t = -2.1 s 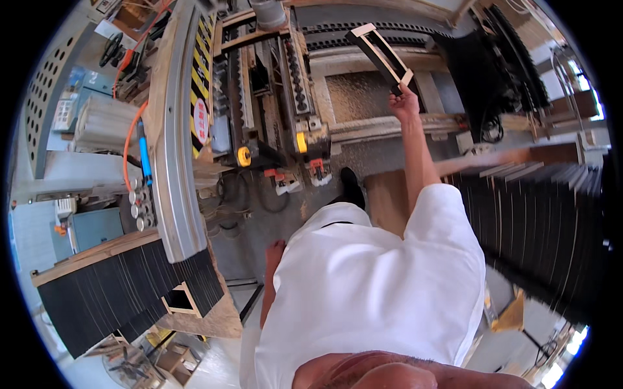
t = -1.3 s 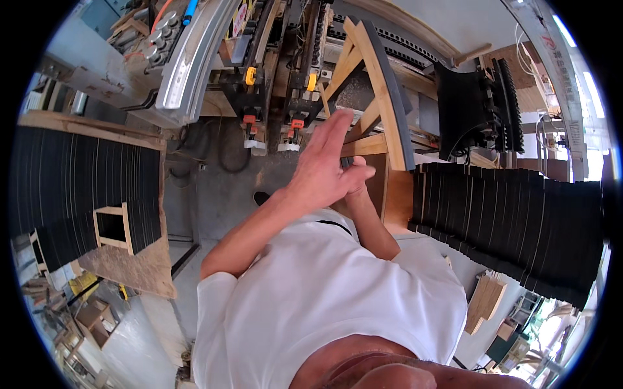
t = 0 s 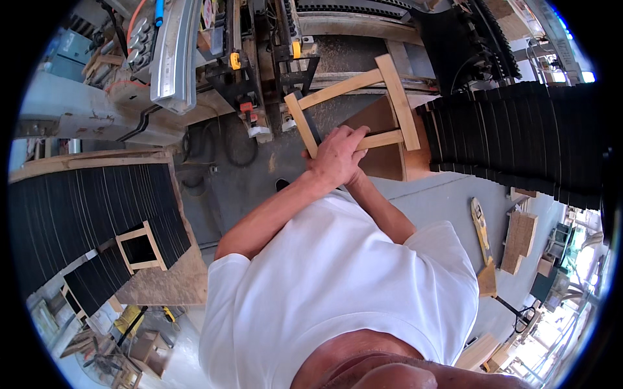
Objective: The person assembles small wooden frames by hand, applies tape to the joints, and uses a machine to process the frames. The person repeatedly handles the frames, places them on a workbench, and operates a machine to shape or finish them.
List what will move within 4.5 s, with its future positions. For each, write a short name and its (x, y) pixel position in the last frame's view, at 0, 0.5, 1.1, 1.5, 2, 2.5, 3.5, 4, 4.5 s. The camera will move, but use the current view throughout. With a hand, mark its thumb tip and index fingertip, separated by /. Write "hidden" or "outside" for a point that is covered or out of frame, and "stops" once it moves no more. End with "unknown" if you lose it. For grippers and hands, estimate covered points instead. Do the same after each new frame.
pair of black-edged wooden frames: (352, 110) (350, 125) (351, 128) (348, 126) (347, 124) (344, 123) (327, 126) (254, 183) (255, 308)
left hand: (362, 154)/(365, 130) (354, 162)/(362, 141) (353, 165)/(362, 143) (350, 164)/(359, 142) (349, 162)/(356, 141) (350, 160)/(352, 140) (339, 167)/(335, 146) (306, 217)/(294, 206) (273, 358)/(262, 335)
right hand: (348, 133)/(317, 137) (344, 137)/(314, 142) (342, 137)/(312, 140) (337, 135)/(308, 139) (336, 135)/(307, 140) (333, 132)/(305, 139) (315, 138)/(290, 153) (267, 196)/(262, 204) (233, 257)/(246, 264)

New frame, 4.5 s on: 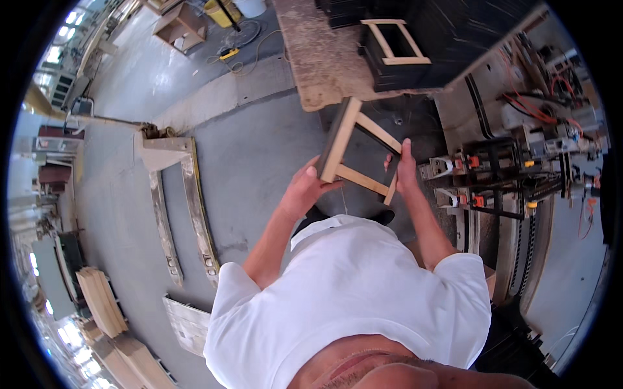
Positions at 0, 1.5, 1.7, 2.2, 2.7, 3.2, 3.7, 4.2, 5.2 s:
pair of black-edged wooden frames: (362, 153) (216, 28) (224, 13) outside outside outside outside outside outside
left hand: (314, 166)/(334, 156) (193, 30)/(200, 35) (204, 10)/(210, 15) outside outside outside outside outside outside
right hand: (409, 140)/(391, 151) (243, 14)/(240, 24) (253, 3)/(250, 13) outside outside outside outside outside (495, 6)/(492, 8)

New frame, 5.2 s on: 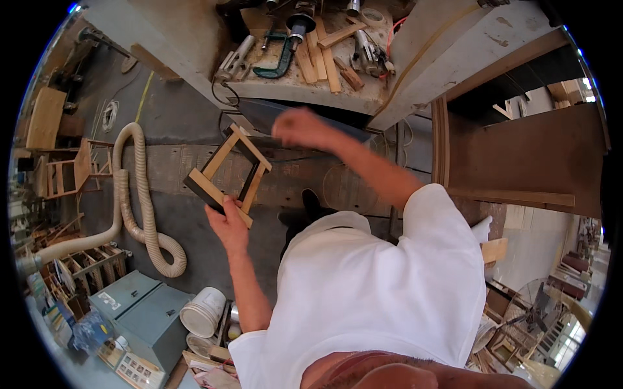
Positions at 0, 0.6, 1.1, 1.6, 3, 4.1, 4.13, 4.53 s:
pair of black-edged wooden frames: (229, 175) (232, 180) (230, 181) (223, 185) (387, 262) (457, 291) (457, 291) (439, 294)
roll of masking tape: hidden hidden hidden hidden (422, 311) (450, 311) (450, 310) (434, 309)
left hand: (227, 196)/(226, 198) (231, 190)/(230, 193) (232, 187)/(227, 191) (222, 192)/(221, 193) (375, 248)/(375, 246) (455, 292)/(453, 287) (456, 293)/(454, 287) (433, 305)/(433, 291)
right hand: (274, 132)/(278, 134) (374, 24)/(383, 24) (378, 24)/(384, 23) (382, 23)/(388, 26) (417, 312)/(416, 312) (446, 317)/(447, 314) (446, 316)/(447, 313) (430, 317)/(432, 311)

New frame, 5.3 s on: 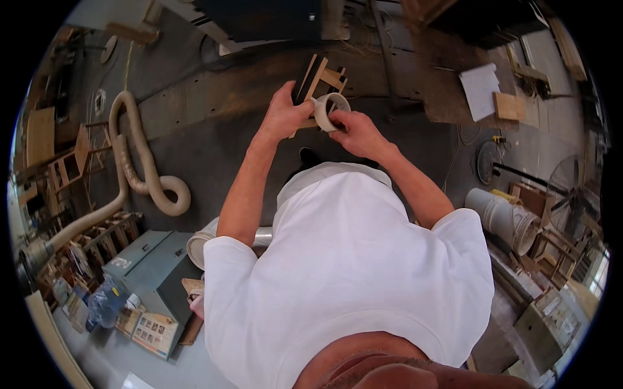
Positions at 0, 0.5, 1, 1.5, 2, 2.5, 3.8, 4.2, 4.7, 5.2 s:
pair of black-edged wooden frames: (318, 86) (222, 73) (177, 84) (162, 90) (165, 92) (175, 104) (221, 123) (230, 108) (275, 115) (395, 107)
roll of masking tape: (332, 112) (226, 96) (193, 103) (186, 117) (192, 116) (216, 101) (232, 94) (242, 88) (332, 146) (403, 177)
left hand: (310, 101)/(306, 92) (219, 102)/(213, 88) (174, 107)/(170, 99) (163, 110)/(161, 104) (167, 109)/(165, 104) (176, 109)/(177, 106) (215, 115)/(223, 116) (233, 116)/(230, 113) (272, 114)/(272, 112) (377, 90)/(378, 91)
right hand: (334, 135)/(330, 125) (253, 82)/(251, 78) (197, 94)/(188, 100) (179, 101)/(180, 115) (183, 108)/(183, 117) (198, 97)/(203, 100) (217, 92)/(221, 93) (230, 84)/(233, 84) (337, 129)/(336, 129) (417, 165)/(412, 163)

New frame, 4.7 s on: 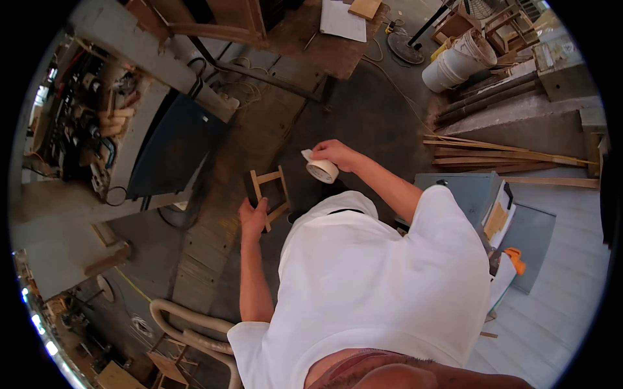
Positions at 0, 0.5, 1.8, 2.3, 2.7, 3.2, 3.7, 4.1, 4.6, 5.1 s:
pair of black-edged wooden frames: (268, 197) (322, 101) (339, 41) stops
roll of masking tape: (322, 170) (379, 130) (405, 62) (402, 36) (407, 37) (406, 33) (420, 19) (424, 9) outside outside
left hand: (265, 199)/(264, 199) (299, 107)/(300, 107) (314, 19)/(301, 21) outside outside outside outside/(399, 2) (416, 2)/(415, 4) outside outside
right hand: (311, 157)/(311, 158) (376, 113)/(373, 116) (404, 50)/(399, 52) (398, 26)/(394, 29) (403, 27)/(399, 30) (401, 24)/(398, 27) (416, 12)/(415, 15) (417, 4)/(416, 5) outside outside

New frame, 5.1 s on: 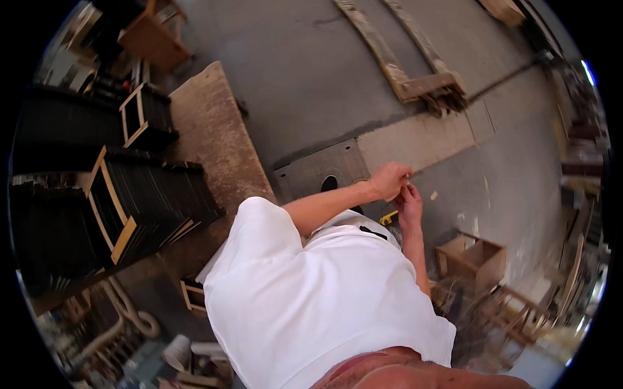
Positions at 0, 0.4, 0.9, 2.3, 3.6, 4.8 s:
black-edged wooden frame set: (133, 115) (133, 115) (133, 115) (190, 69) (214, 60) (210, 47)
roll of masking tape: (397, 193) (330, 99) (268, 64) (203, 47) (232, 46) (213, 51)
left hand: (404, 181)/(408, 177) (321, 81)/(321, 77) (230, 59)/(219, 59) (201, 60)/(200, 68) (226, 52)/(224, 60) (220, 43)/(222, 50)
right hand: (404, 185)/(401, 183) (333, 89)/(328, 88) (260, 54)/(259, 60) (197, 45)/(202, 49) (222, 49)/(227, 52) (227, 41)/(220, 48)

